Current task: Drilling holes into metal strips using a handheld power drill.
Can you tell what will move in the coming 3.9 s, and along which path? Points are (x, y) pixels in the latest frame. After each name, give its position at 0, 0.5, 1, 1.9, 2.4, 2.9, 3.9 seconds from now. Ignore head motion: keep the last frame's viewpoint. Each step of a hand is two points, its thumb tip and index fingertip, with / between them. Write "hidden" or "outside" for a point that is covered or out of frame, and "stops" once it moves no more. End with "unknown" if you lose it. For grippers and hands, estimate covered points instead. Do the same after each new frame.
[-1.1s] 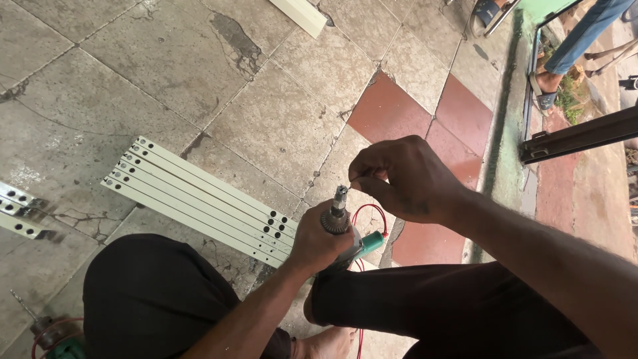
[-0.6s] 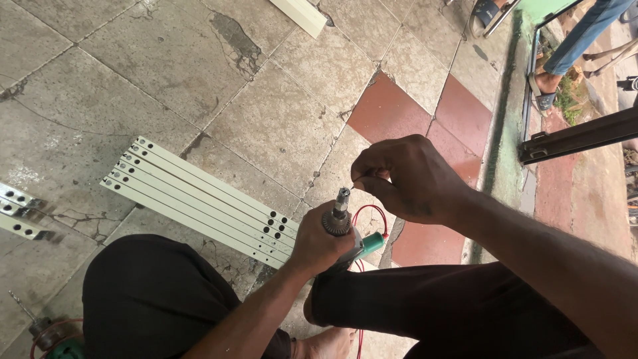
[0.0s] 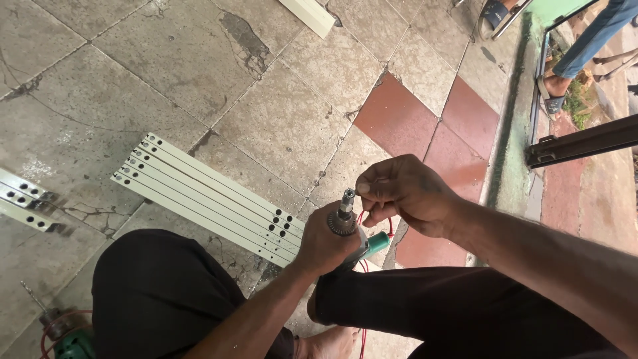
green power drill with red cord: (346, 231) (345, 232) (349, 236) (352, 237) (349, 232) (347, 232) (360, 238)
left hand: (356, 231)/(351, 226) (356, 233)/(351, 228) (362, 239)/(359, 231) (365, 245)/(369, 229) (359, 235)/(355, 230) (358, 237)/(355, 231) (372, 251)/(364, 240)
right hand: (360, 188)/(360, 194) (354, 186)/(354, 190) (357, 193)/(361, 200) (363, 200)/(360, 206) (359, 182)/(351, 173) (354, 200)/(349, 187) (322, 164)/(316, 155)

